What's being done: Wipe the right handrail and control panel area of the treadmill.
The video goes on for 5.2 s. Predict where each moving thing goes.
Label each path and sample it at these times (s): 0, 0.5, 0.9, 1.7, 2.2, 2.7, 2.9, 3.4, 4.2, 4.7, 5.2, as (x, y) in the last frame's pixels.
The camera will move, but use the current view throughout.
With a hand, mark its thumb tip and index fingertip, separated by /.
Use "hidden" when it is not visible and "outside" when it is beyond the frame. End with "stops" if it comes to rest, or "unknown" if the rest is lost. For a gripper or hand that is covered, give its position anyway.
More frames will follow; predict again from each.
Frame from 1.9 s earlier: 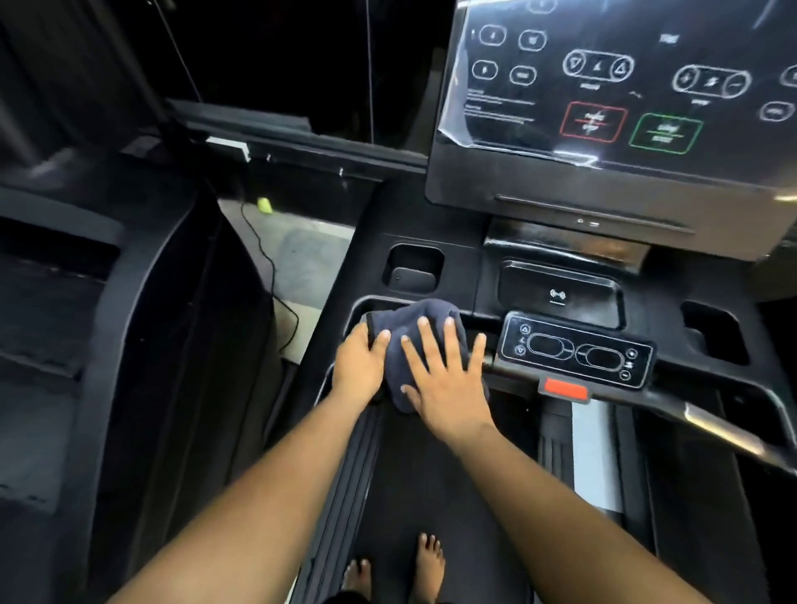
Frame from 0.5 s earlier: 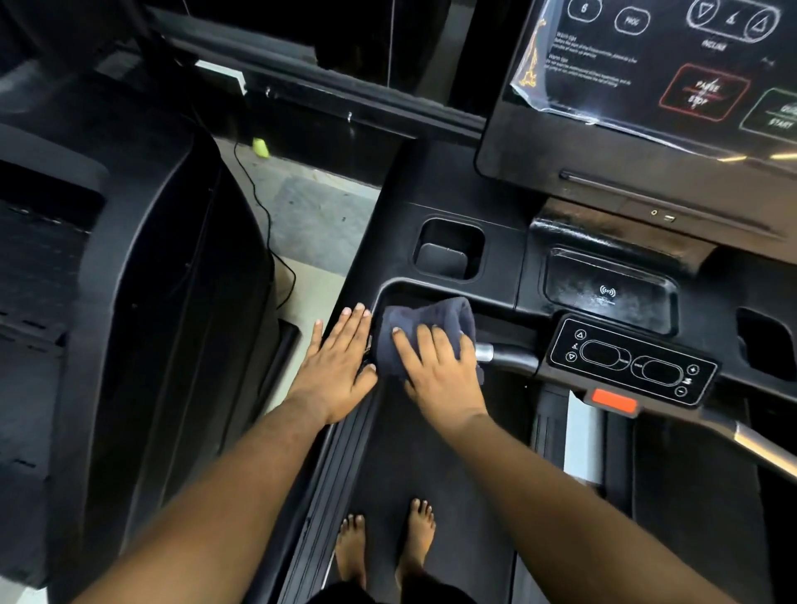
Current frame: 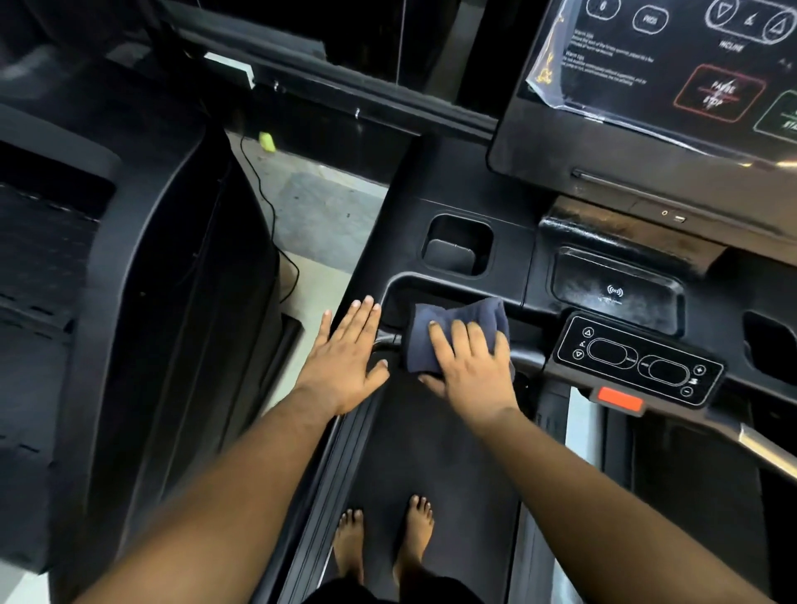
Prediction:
dark blue-gray cleaning cloth: (456, 336) (448, 343) (424, 339) (424, 332) (455, 315) (460, 250) (452, 256) (451, 262) (442, 265) (398, 257) (350, 327)
left hand: (382, 360)/(374, 305) (381, 359)/(373, 304) (379, 361)/(372, 304) (408, 350)/(375, 303) (438, 300)/(432, 261) (427, 244)/(409, 213) (405, 253)/(405, 226) (415, 250)/(407, 230) (380, 289)/(363, 264) (344, 310)/(329, 287) (287, 438)/(267, 396)
right hand: (432, 383)/(448, 331) (425, 368)/(455, 329) (403, 365)/(423, 327) (421, 374)/(412, 327) (468, 289)/(497, 255) (448, 241)/(451, 233) (411, 244)/(442, 245) (414, 281)/(451, 281) (420, 287)/(409, 250) (386, 279)/(389, 240) (330, 364)/(334, 316)

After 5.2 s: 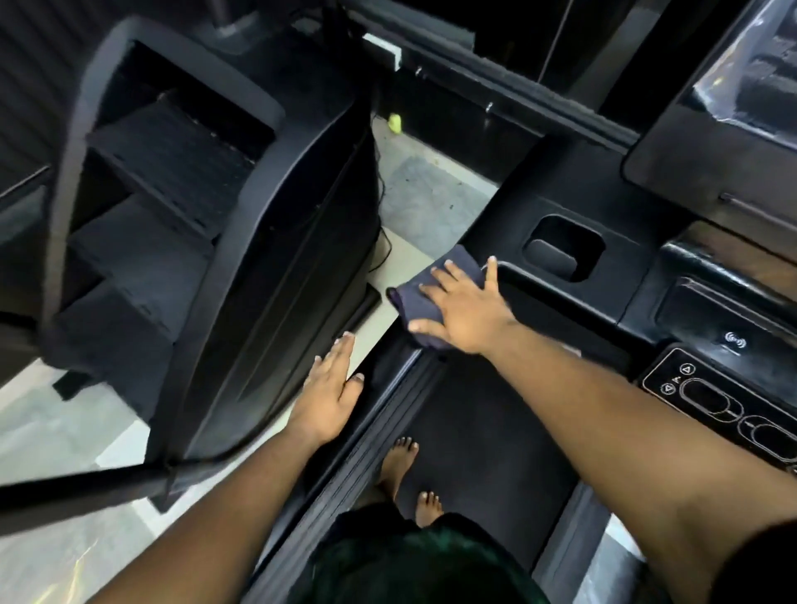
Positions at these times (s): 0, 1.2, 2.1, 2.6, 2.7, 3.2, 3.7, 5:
dark blue-gray cleaning cloth: (436, 296) (407, 374) (384, 411) (359, 423) (367, 407) (392, 389) (361, 447) (327, 494)
left hand: (358, 374)/(349, 336) (357, 420)/(373, 374) (355, 418)/(370, 374) (295, 461)/(297, 412) (293, 474)/(295, 423) (310, 490)/(316, 433) (298, 489)/(310, 433) (249, 562)/(266, 495)
right hand: (411, 323)/(423, 285) (384, 375)/(426, 354) (361, 405)/(395, 381) (317, 432)/(345, 386) (322, 411)/(345, 370) (395, 380)/(427, 361) (340, 449)/(384, 420) (315, 501)/(346, 461)

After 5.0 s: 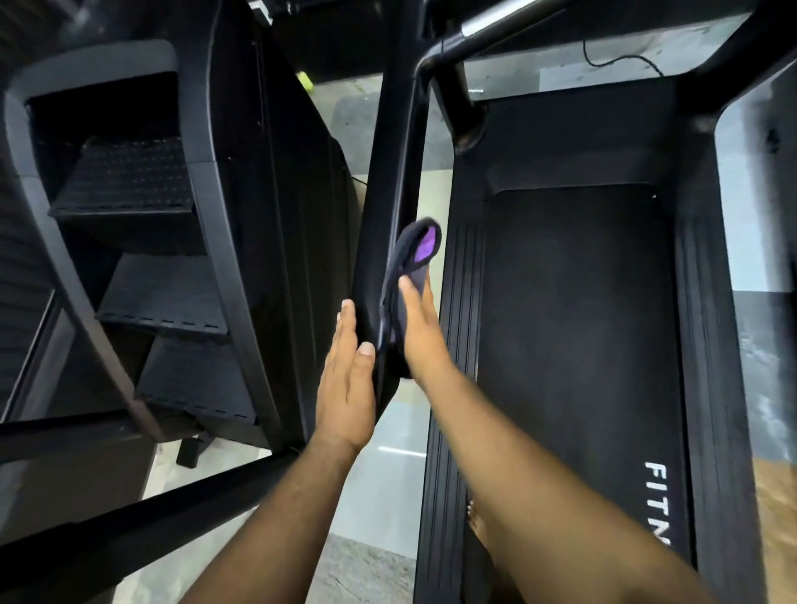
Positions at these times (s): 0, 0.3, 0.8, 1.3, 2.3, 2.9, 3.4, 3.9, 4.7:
dark blue-gray cleaning cloth: (408, 286) (391, 301) (381, 334) (377, 448) outside outside outside outside outside
left hand: (362, 343)/(348, 304) (358, 344)/(343, 305) (319, 356)/(326, 326) (370, 479)/(376, 449) outside outside outside outside outside
right hand: (395, 281)/(411, 262) (374, 288)/(415, 253) (353, 342)/(379, 285) (361, 499)/(355, 410) outside unknown

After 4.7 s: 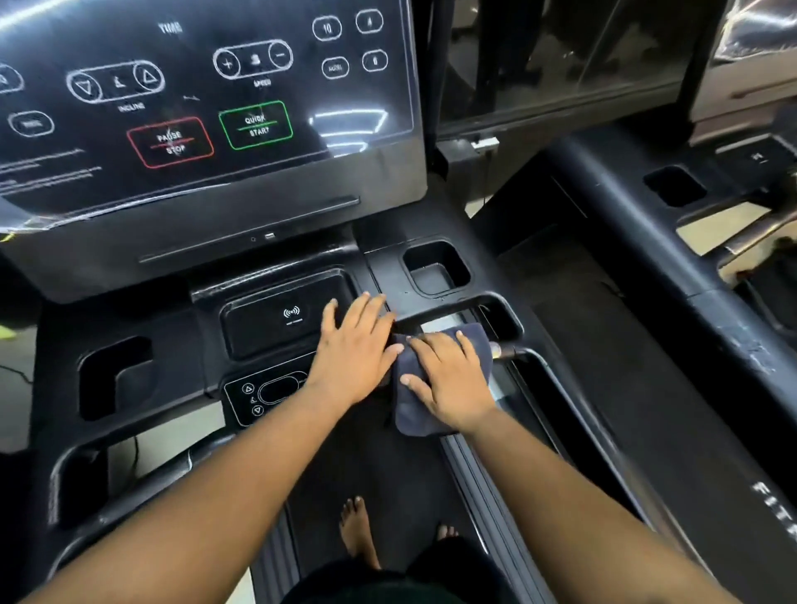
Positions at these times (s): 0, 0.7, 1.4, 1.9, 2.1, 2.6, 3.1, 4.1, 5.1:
dark blue-gray cleaning cloth: (438, 376) (446, 364) (450, 373) (470, 353) (468, 373) (460, 365) (456, 356) (571, 393) (578, 421)
left hand: (395, 346)/(386, 317) (398, 346)/(388, 312) (397, 351)/(386, 311) (398, 354)/(387, 310) (398, 353)/(386, 310) (400, 351)/(386, 306) (398, 351)/(388, 305) (550, 392)/(552, 386) (543, 396)/(534, 382)
right hand: (405, 372)/(414, 343) (407, 397)/(426, 357) (429, 388)/(440, 353) (440, 396)/(453, 354) (445, 386)/(453, 356) (439, 386)/(439, 347) (439, 385)/(431, 348) (568, 432)/(554, 371) (610, 401)/(607, 392)

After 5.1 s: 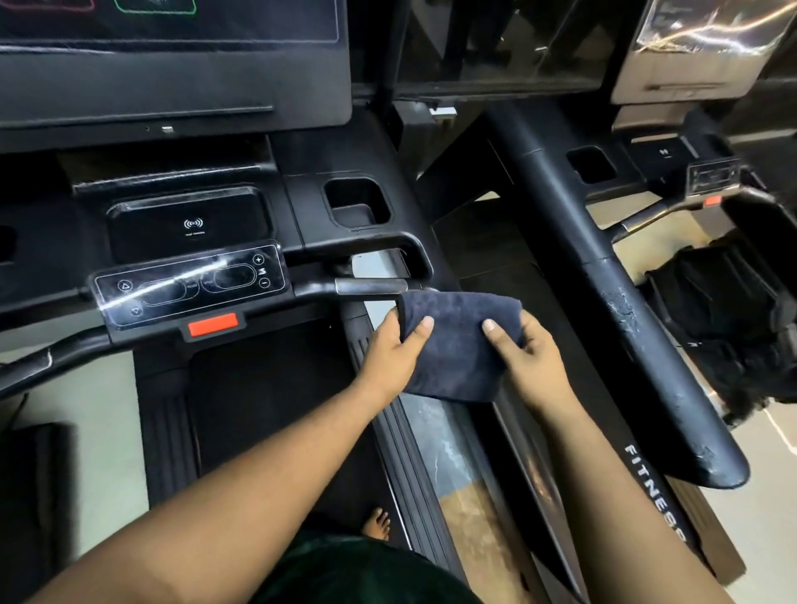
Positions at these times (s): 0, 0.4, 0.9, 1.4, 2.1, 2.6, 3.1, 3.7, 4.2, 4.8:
dark blue-gray cleaning cloth: (457, 344) (454, 340) (465, 333) (478, 360) (481, 355) (478, 360) (493, 414) (508, 428) (500, 428) (517, 461)
left hand: (430, 320)/(426, 309) (432, 338)/(414, 335) (383, 343)/(404, 319) (388, 313)/(412, 283) (398, 319)/(425, 282) (398, 319)/(425, 287) (422, 350)/(461, 321) (417, 365)/(463, 332) (404, 367)/(451, 332) (442, 413)/(486, 375)
right hand: (485, 324)/(484, 318) (466, 316)/(491, 286) (432, 368)/(424, 334) (448, 394)/(442, 358) (453, 362)/(443, 324) (442, 376)/(434, 346) (474, 444)/(473, 385) (506, 488)/(502, 420) (498, 465)/(479, 430) (505, 502)/(488, 452)

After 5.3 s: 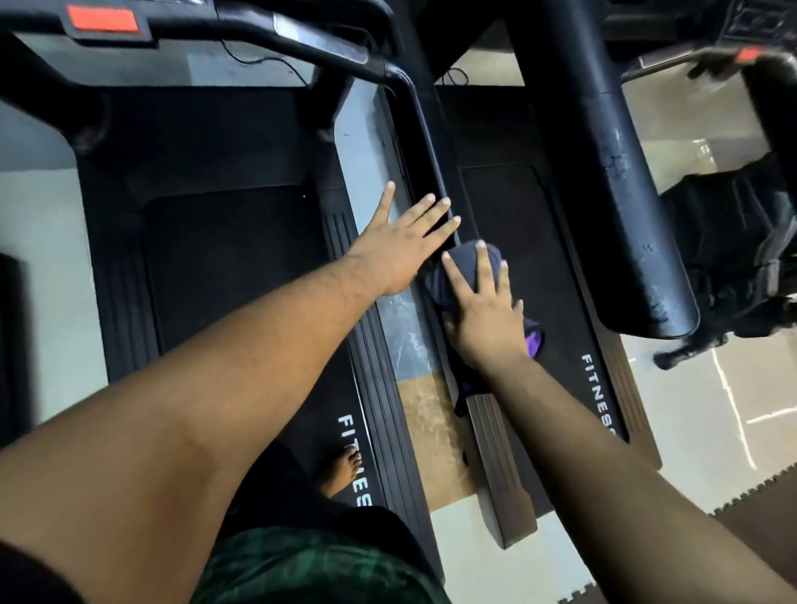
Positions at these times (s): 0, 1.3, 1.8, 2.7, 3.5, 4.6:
dark blue-gray cleaning cloth: (477, 299) (491, 360) (498, 371) (543, 476) (561, 403) (578, 446)
left hand: (404, 261)/(452, 212) (425, 314)/(468, 260) (434, 342)/(475, 292) (547, 449)/(543, 426) (565, 378)/(547, 358) (578, 443)/(570, 434)
right hand: (448, 315)/(448, 257) (469, 372)/(493, 318) (468, 368)/(495, 318) (571, 468)/(630, 406) (585, 376)/(605, 363) (602, 425)/(593, 403)

